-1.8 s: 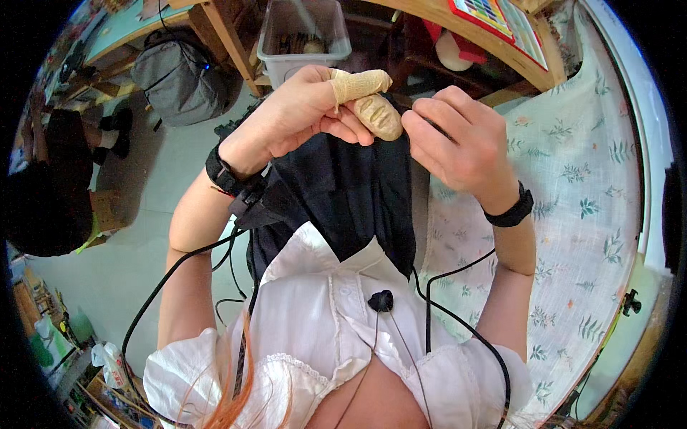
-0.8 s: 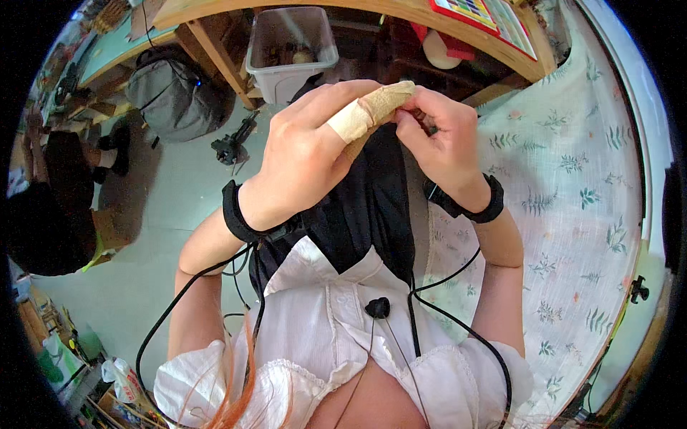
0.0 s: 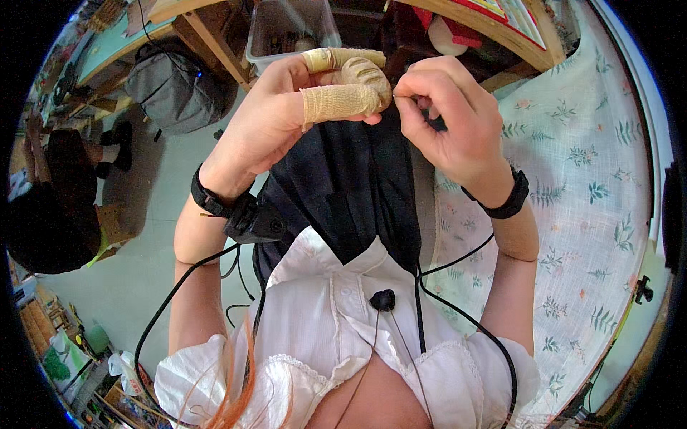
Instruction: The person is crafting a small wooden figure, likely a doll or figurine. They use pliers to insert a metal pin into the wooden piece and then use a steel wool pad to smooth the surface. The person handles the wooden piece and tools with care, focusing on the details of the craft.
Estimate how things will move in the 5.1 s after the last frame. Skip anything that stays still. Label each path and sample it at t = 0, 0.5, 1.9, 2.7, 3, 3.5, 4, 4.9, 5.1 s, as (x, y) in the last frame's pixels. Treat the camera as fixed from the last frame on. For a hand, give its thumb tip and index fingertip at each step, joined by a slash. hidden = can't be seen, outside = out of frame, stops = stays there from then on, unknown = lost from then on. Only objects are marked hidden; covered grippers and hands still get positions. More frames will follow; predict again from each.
carved oval wooden piece: (366, 82) (367, 79) (372, 95) (368, 93) (364, 88) (358, 91) (327, 85) outside outside
left hand: (362, 93)/(377, 63) (372, 105)/(371, 54) (336, 71)/(372, 78) (318, 62)/(364, 77) (334, 75)/(368, 73) (363, 102)/(375, 73) (340, 118)/(330, 49) (165, 8)/(97, 12) (122, 35)/(95, 40)
right hand: (404, 99)/(409, 89) (405, 96)/(407, 87) (402, 98)/(406, 88) (391, 95)/(399, 86) (392, 104)/(393, 88) (395, 110)/(392, 90) (356, 89)/(365, 84) outside outside

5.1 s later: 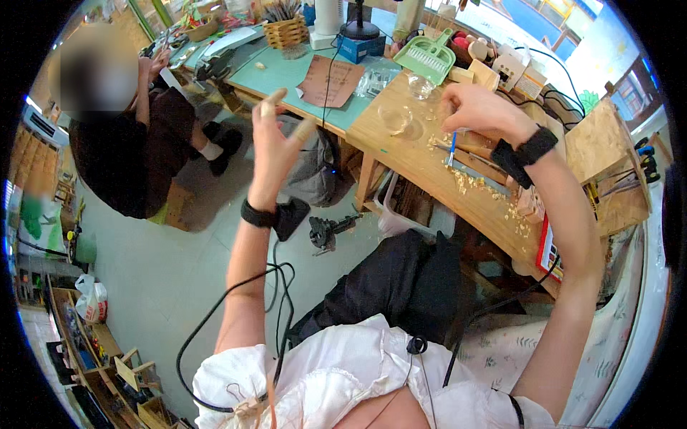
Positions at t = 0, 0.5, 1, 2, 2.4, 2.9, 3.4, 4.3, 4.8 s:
carved oval wooden piece: (445, 108) (437, 110) (490, 89) (449, 93) stops
clear yellowish plastic cup: (394, 119) (394, 119) (394, 119) (392, 119) (466, 83) (466, 96) stops
round clear container of metal rings: hidden hidden hidden hidden hidden (302, 58) (394, 131) (386, 139) (390, 137)
clear round plastic lid: hidden hidden hidden hidden hidden (303, 55) (396, 127) (388, 135) (397, 117)
left hand: (313, 120)/(284, 92) (283, 63)/(276, 53) (297, 54)/(274, 52) (301, 52)/(277, 50) (293, 47)/(274, 47) (313, 69)/(289, 40) (403, 150)/(381, 103) (415, 164)/(366, 111) (416, 156)/(366, 114)
right hand: (448, 127)/(448, 108) (440, 121)/(445, 109) (490, 101)/(496, 77) (400, 128)/(389, 98) (472, 92)/(469, 65) (470, 108)/(472, 85) (465, 110)/(472, 88) (395, 159)/(403, 131) (389, 143)/(411, 130)

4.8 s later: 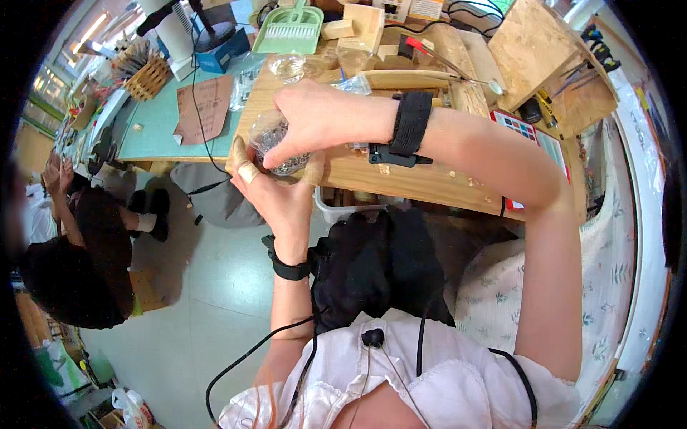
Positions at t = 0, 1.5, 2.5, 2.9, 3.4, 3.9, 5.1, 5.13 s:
carved oval wooden piece: (330, 59) (330, 59) (330, 59) (330, 59) hidden hidden (431, 169) (431, 178)
round clear container of metal rings: (279, 146) (287, 148) (286, 148) (293, 146) stops
clear round plastic lid: (272, 124) (405, 98) stops
small metal jump ring: hidden hidden (294, 132) (405, 211) (475, 233) (497, 232) (470, 221) (469, 221)
left hand: (318, 152)/(240, 137) (326, 165)/(240, 141) (322, 164)/(249, 141) (286, 132)/(254, 84) (298, 63)/(319, 11) (322, 71)/(341, 17) (441, 193)/(451, 159) (443, 203)/(449, 169)
right hand: (273, 163)/(297, 128) (297, 136)/(299, 133) (301, 135)/(309, 131) (424, 212)/(430, 205) (488, 232)/(493, 224) (507, 233)/(511, 226) (475, 222)/(478, 217) (473, 223)/(476, 218)

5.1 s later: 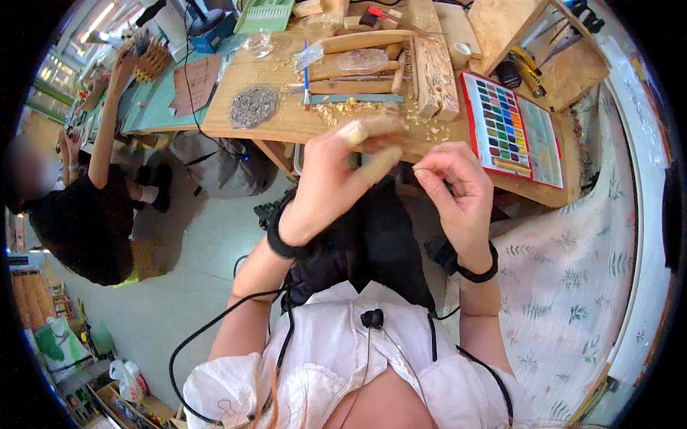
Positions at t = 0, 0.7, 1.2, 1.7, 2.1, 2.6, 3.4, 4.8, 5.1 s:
carved oval wooden piece: (381, 131) (390, 117) stops
needle-nose pliers: hidden hidden (420, 283) (420, 283) (416, 278) (493, 265) (481, 256) (445, 236) (444, 227)
small metal jump ring: (414, 169) (381, 191) hidden hidden hidden (440, 236) (403, 270) (367, 230) (367, 221)
left hand: (388, 152)/(392, 117) (369, 201)/(356, 149) (332, 224)/(320, 179) (279, 230)/(265, 193) (331, 240)/(314, 202) (429, 234)/(432, 194) (382, 291)/(412, 227) (353, 246)/(312, 191) (352, 229)/(309, 160)
right hand: (419, 171)/(423, 166) (389, 195)/(397, 193) (460, 251)/(463, 236) (397, 294)/(419, 290) (396, 286)/(407, 285) (477, 264)/(494, 233) (476, 273)/(501, 232) (470, 254)/(475, 218) (474, 244)/(477, 211)

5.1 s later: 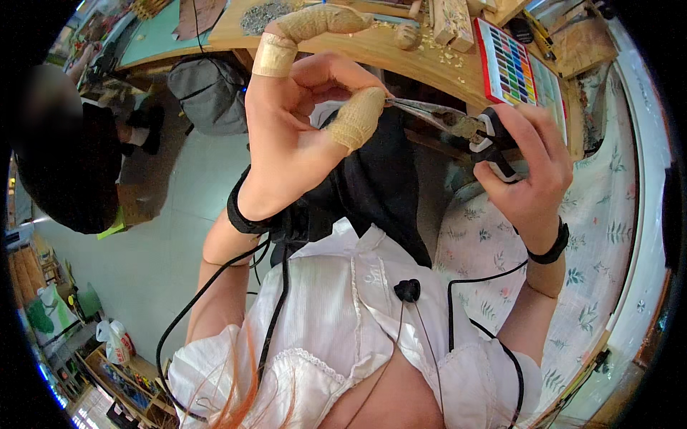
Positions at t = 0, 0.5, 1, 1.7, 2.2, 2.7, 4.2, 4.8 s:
carved oval wooden piece: (406, 35) (406, 35) (410, 35) (429, 56) (435, 60) (429, 67) (450, 125) (457, 101)
needle-nose pliers: (465, 127) (476, 131) (506, 131) (500, 123) (504, 125) (515, 138) (503, 145) (507, 145)
small metal jump ring: (389, 101) (420, 115) (464, 118) (451, 73) (462, 68) (459, 80) (449, 93) (452, 90)
left hand: (374, 100)/(341, 19) (322, 58)/(299, 27) (418, 50)/(401, 13) (427, 94)/(423, 26) (431, 96)/(427, 27) (429, 115)/(434, 44) (441, 92)/(456, 71) (446, 126)/(442, 41)
right hand: (491, 156)/(499, 112) (479, 173)/(489, 136) (494, 174)/(507, 144) (487, 163)/(478, 122) (492, 169)/(486, 125) (504, 176)/(500, 134) (499, 172)/(526, 135) (494, 175)/(525, 137)

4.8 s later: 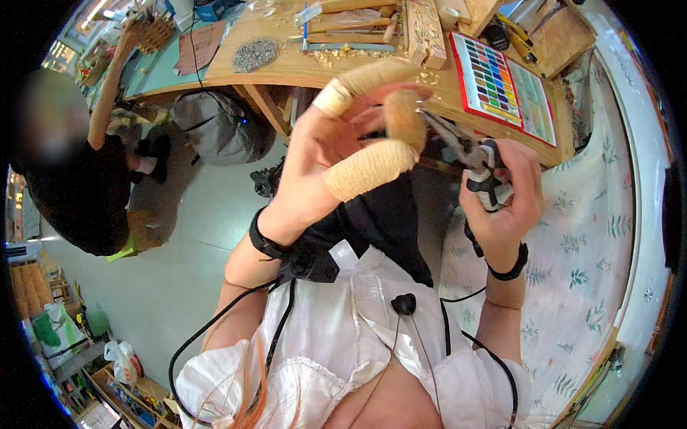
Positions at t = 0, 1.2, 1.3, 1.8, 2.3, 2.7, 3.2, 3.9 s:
carved oval wooden piece: (405, 120) (395, 150) (400, 150) (409, 146) (409, 143) (406, 142) (408, 144) (419, 150)
needle-nose pliers: (471, 153) (468, 155) (469, 155) (485, 156) (488, 152) (491, 153) (498, 158) (502, 152)
small metal jump ring: (420, 108) (395, 117) (397, 112) (406, 107) (410, 105) (416, 110) (414, 108) (421, 108)
left hand: (394, 144)/(392, 66) (365, 125)/(371, 101) (365, 122)/(370, 95) (367, 117)/(376, 87) (406, 111)/(408, 71) (417, 117)/(419, 94) (403, 109)/(395, 87) (413, 109)/(407, 90)
right hand: (470, 184)/(494, 143) (472, 185)/(498, 143) (473, 185)/(499, 141) (479, 182)/(506, 135) (478, 178)/(510, 132) (483, 182)/(518, 134) (489, 184)/(524, 133) (497, 181)/(523, 131)

